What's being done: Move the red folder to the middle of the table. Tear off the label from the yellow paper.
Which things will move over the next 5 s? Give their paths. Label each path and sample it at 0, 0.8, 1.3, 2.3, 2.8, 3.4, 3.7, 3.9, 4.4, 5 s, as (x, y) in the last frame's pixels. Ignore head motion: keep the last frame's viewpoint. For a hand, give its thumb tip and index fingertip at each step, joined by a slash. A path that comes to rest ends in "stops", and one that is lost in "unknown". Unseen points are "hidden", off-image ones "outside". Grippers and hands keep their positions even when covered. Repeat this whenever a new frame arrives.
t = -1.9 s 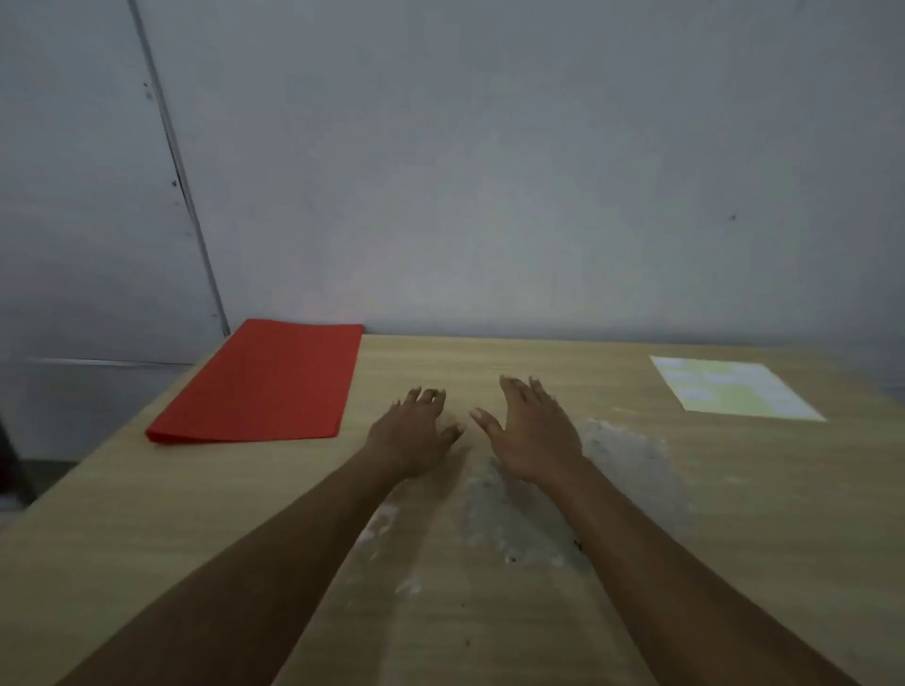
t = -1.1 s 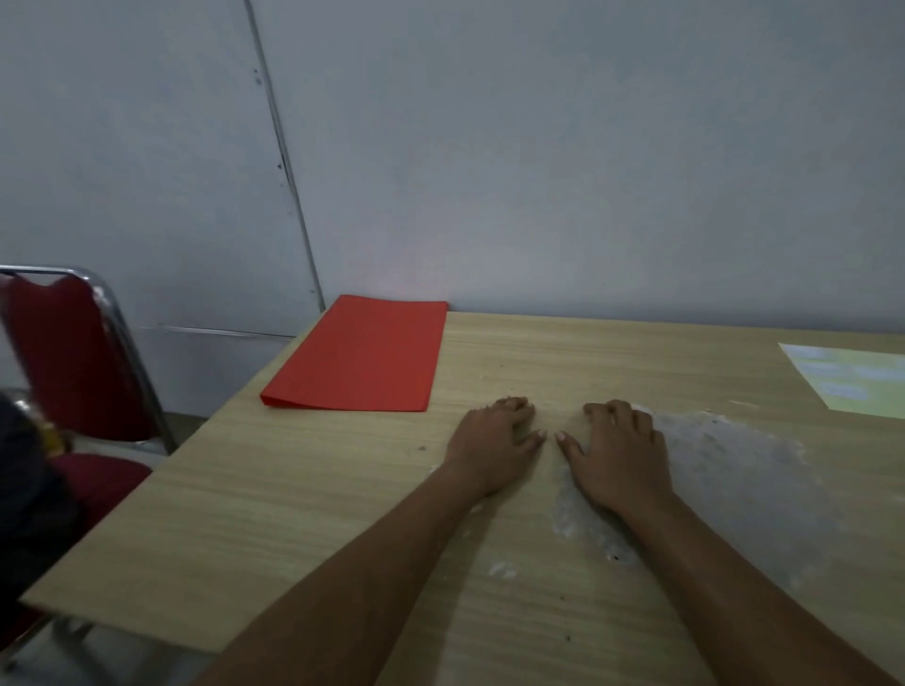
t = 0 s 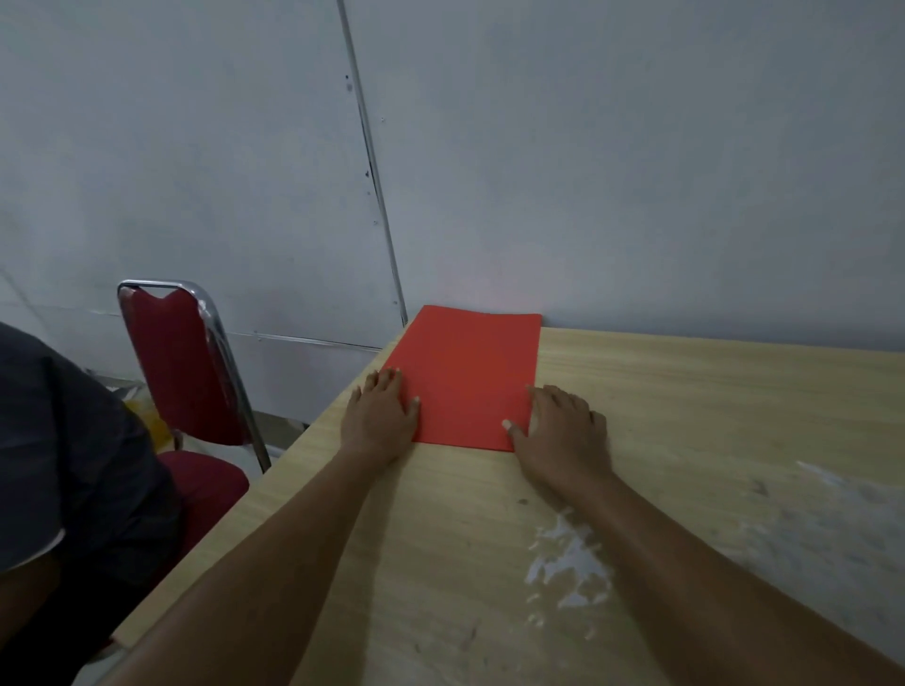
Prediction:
red folder: (467, 375) (580, 442) (677, 508) (671, 503) (661, 497) stops
left hand: (415, 396)/(399, 372) (547, 485)/(510, 451) (635, 563)/(566, 486) (644, 576)/(579, 504) (717, 548)/(674, 508) outside outside outside outside outside/(880, 471)
right hand: (505, 421)/(528, 388) (666, 513)/(679, 463) (796, 617)/(815, 546) (806, 630)/(824, 555) outside outside outside outside outside outside

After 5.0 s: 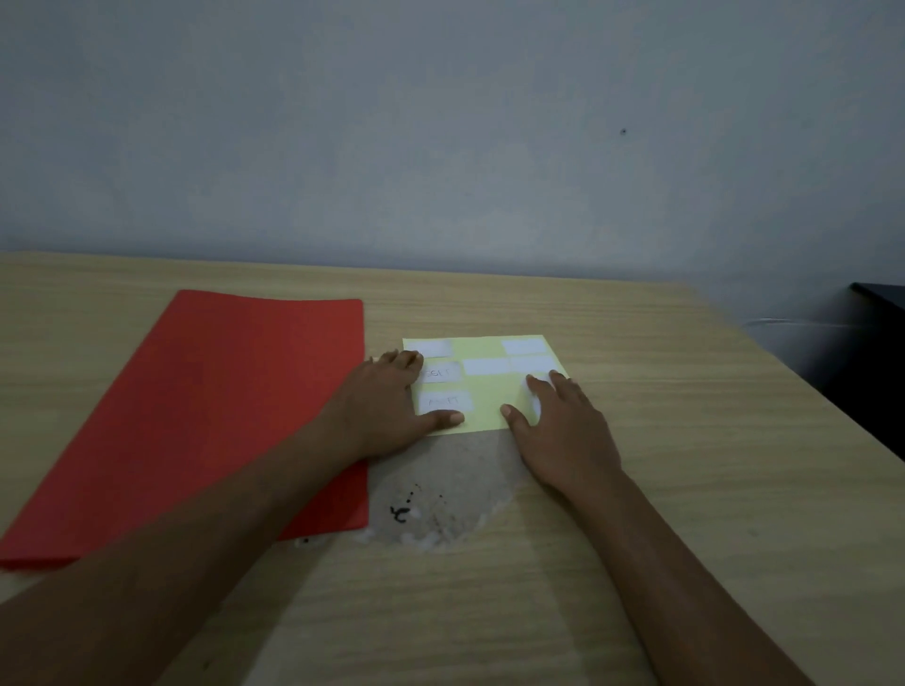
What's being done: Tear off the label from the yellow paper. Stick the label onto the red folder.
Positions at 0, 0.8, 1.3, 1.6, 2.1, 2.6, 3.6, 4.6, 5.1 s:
white sticker label: (447, 402) (447, 402) (443, 404) (446, 401) (472, 372) (333, 330) (199, 322) (196, 331) (199, 332)
left hand: (460, 417)/(420, 353) (455, 426)/(418, 356) (455, 426)/(417, 356) (454, 424)/(416, 354) (449, 400)/(415, 345) (282, 319)/(282, 328) (159, 320)/(160, 324) (158, 321)/(166, 306) (170, 318)/(177, 310)
right hand: (509, 406)/(531, 375) (467, 398)/(478, 384) (470, 387)/(468, 391) (467, 391)/(470, 387) (497, 366)/(492, 370) (350, 326)/(347, 331) (209, 317)/(204, 313) (210, 329)/(203, 326) (192, 340)/(189, 321)

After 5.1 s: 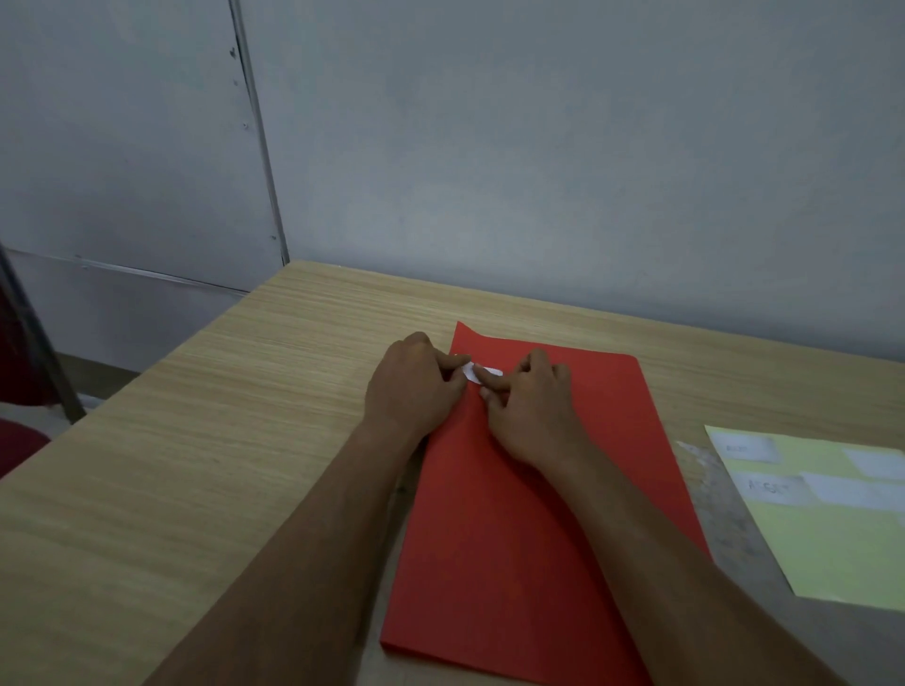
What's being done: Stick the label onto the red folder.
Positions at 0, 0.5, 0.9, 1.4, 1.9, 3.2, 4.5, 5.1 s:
red folder: (534, 481) (534, 481) (534, 481) (534, 481) (534, 481) (534, 481) (547, 478) (473, 416)
white sticker label: (481, 373) (479, 371) (480, 370) (478, 371) (483, 374) (343, 285) stops
left hand: (467, 359)/(466, 347) (459, 358)/(451, 355) (452, 358)/(454, 348) (451, 358)/(451, 349) (463, 361)/(459, 351) (478, 404)/(461, 360) (458, 427)/(424, 430) (379, 369)/(360, 360)
right hand: (484, 386)/(475, 361) (482, 383)/(484, 358) (484, 392)/(490, 370) (485, 393)/(496, 367) (484, 389)/(478, 360) (483, 401)/(485, 367) (620, 474)/(674, 464) (517, 403)/(554, 394)

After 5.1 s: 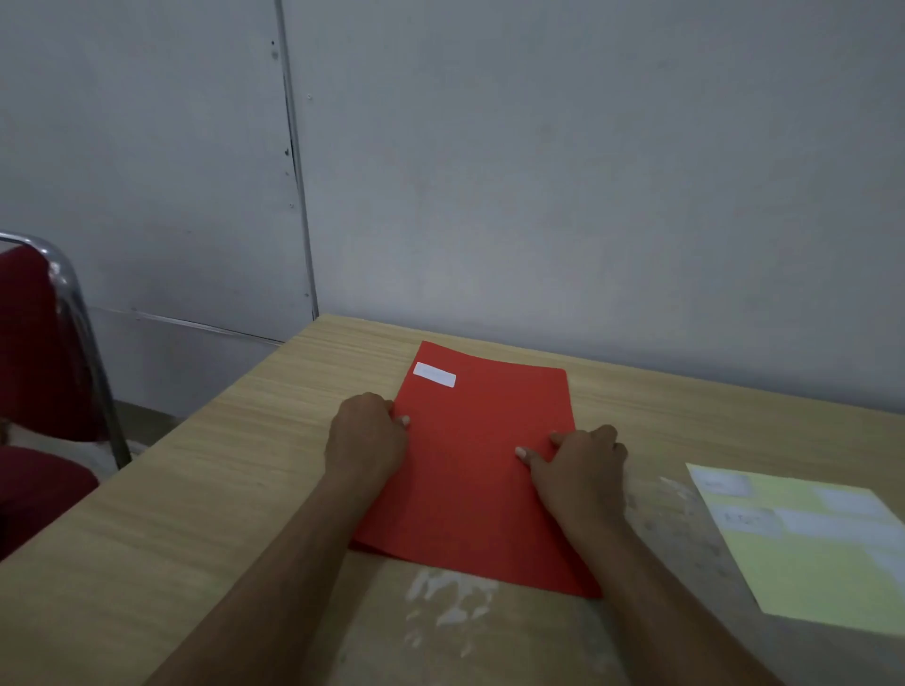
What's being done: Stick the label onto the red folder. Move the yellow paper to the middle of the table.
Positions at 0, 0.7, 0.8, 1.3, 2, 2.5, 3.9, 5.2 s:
red folder: (481, 455) (404, 407) (405, 406) (406, 402) (388, 391) stops
yellow label sheet: (813, 542) (813, 542) (813, 542) (813, 542) (813, 542) (813, 542) (828, 448) (807, 445)
left hand: (398, 410)/(382, 402) (325, 365)/(316, 364) (326, 366)/(317, 367) (325, 359)/(317, 371) (587, 516)/(579, 470) (657, 527)/(643, 484) (798, 450)/(763, 414) (746, 452)/(715, 408)
right hand: (518, 441)/(551, 435) (432, 390)/(462, 390) (433, 390)/(463, 390) (437, 391)/(466, 370) (602, 517)/(610, 468) (736, 539)/(714, 492) (852, 463)/(844, 435) (799, 468)/(808, 439)

